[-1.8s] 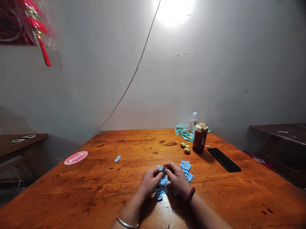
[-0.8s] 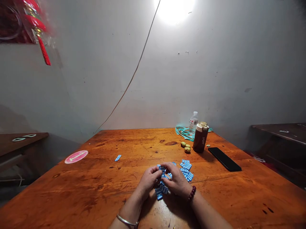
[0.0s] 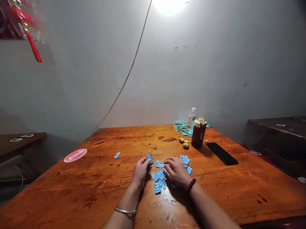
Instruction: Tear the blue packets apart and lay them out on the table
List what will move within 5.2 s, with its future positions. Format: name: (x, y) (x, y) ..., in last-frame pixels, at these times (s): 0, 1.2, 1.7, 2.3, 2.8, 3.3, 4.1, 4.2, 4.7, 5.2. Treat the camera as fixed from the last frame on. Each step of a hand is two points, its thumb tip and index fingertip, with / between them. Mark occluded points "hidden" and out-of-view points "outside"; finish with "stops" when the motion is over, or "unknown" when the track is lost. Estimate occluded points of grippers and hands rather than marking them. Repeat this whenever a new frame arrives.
small stack of blue packets: (150, 159) (150, 158) (150, 158) (150, 159) (150, 159) (151, 160) (150, 160) (151, 165) (154, 162) (155, 165)
strip of blue packets: hidden (169, 169) (167, 165) (163, 160) (161, 161) hidden hidden hidden hidden hidden
left hand: (152, 159)/(151, 161) (151, 158)/(151, 161) (151, 158)/(151, 161) (152, 159)/(152, 161) (152, 159)/(152, 161) (152, 159)/(152, 160) (150, 162)/(151, 162) (150, 163)/(153, 162) (156, 163)/(158, 164) (155, 167)/(157, 168)
right hand: (165, 165)/(163, 164) (173, 160)/(173, 164) (163, 164)/(163, 165) (165, 159)/(163, 156) (162, 163)/(158, 160) (161, 164)/(159, 164) (161, 162)/(158, 158) (161, 161)/(158, 156) (158, 162)/(159, 162) (159, 166)/(159, 167)

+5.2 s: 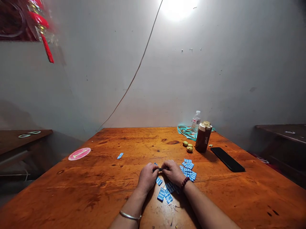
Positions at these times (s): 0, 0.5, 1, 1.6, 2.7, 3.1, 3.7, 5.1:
small stack of blue packets: (158, 168) (159, 168) (158, 168) (160, 169) hidden hidden (161, 162) (162, 164)
left hand: (158, 169)/(161, 170) (160, 170)/(161, 174) (160, 171)/(162, 173) (159, 170)/(161, 174) (159, 166)/(159, 172) (161, 168)/(160, 172) (160, 163)/(160, 166) (162, 166)/(162, 171)
right hand: (163, 169)/(163, 170) (164, 168)/(163, 170) (164, 169)/(161, 170) (167, 168)/(164, 169) (163, 168)/(163, 172) (165, 167)/(164, 171) (163, 162)/(163, 163) (163, 162)/(163, 164)

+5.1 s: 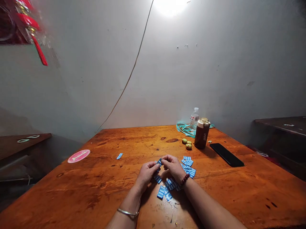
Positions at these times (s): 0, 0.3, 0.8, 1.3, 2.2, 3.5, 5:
left hand: (161, 164)/(161, 169) (162, 167)/(162, 170) (159, 163)/(160, 167) (158, 163)/(160, 165) (158, 164)/(159, 167) (160, 163)/(160, 166) (156, 160)/(155, 163)
right hand: (162, 160)/(162, 162) (162, 164)/(163, 167) (160, 163)/(164, 165) (162, 163)/(162, 163) (163, 166)/(162, 165) (161, 163)/(165, 164) (165, 172)/(165, 174)

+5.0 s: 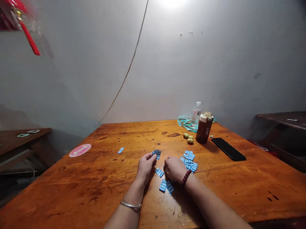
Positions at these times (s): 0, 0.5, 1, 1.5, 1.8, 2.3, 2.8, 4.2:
small stack of blue packets: (156, 154) (160, 155) (155, 153) (153, 153) (154, 154) (155, 153) (157, 154) (161, 160)
strip of blue packets: (159, 172) (159, 172) (159, 172) (158, 170) (157, 169) (161, 161) (160, 156) hidden
left hand: (158, 155)/(157, 157) (161, 157)/(161, 158) (156, 154)/(155, 155) (154, 154)/(153, 154) (155, 155)/(155, 156) (156, 155)/(155, 156) (159, 156)/(158, 158) (160, 157)/(162, 162)
right hand: (167, 166)/(167, 167) (163, 155)/(166, 158) (163, 156)/(163, 158) (159, 170)/(157, 169) (159, 169)/(157, 167) (163, 159)/(160, 160) (163, 155)/(160, 155) (161, 158)/(161, 157)

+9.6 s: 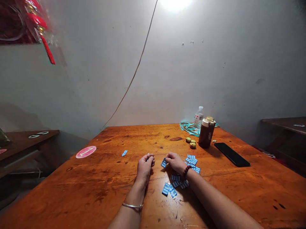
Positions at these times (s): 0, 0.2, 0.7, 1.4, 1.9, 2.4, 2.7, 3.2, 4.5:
small stack of blue packets: (164, 163) (160, 163) (158, 162) (163, 161) (163, 160) (162, 160) (162, 160) (161, 159) (165, 160)
left hand: (155, 156)/(154, 155) (151, 155)/(151, 153) (152, 154)/(152, 153) (169, 163)/(166, 156) (166, 162)/(165, 163) (162, 158)/(161, 161) (162, 157)/(162, 161) (161, 157)/(162, 160) (164, 159)/(166, 160)
right hand: (166, 159)/(165, 161) (161, 160)/(160, 161) (159, 158)/(158, 158) (166, 159)/(166, 162) (167, 159)/(166, 160) (166, 160)/(167, 160) (166, 160)/(165, 160) (168, 161)/(169, 162) (167, 160)/(167, 161)

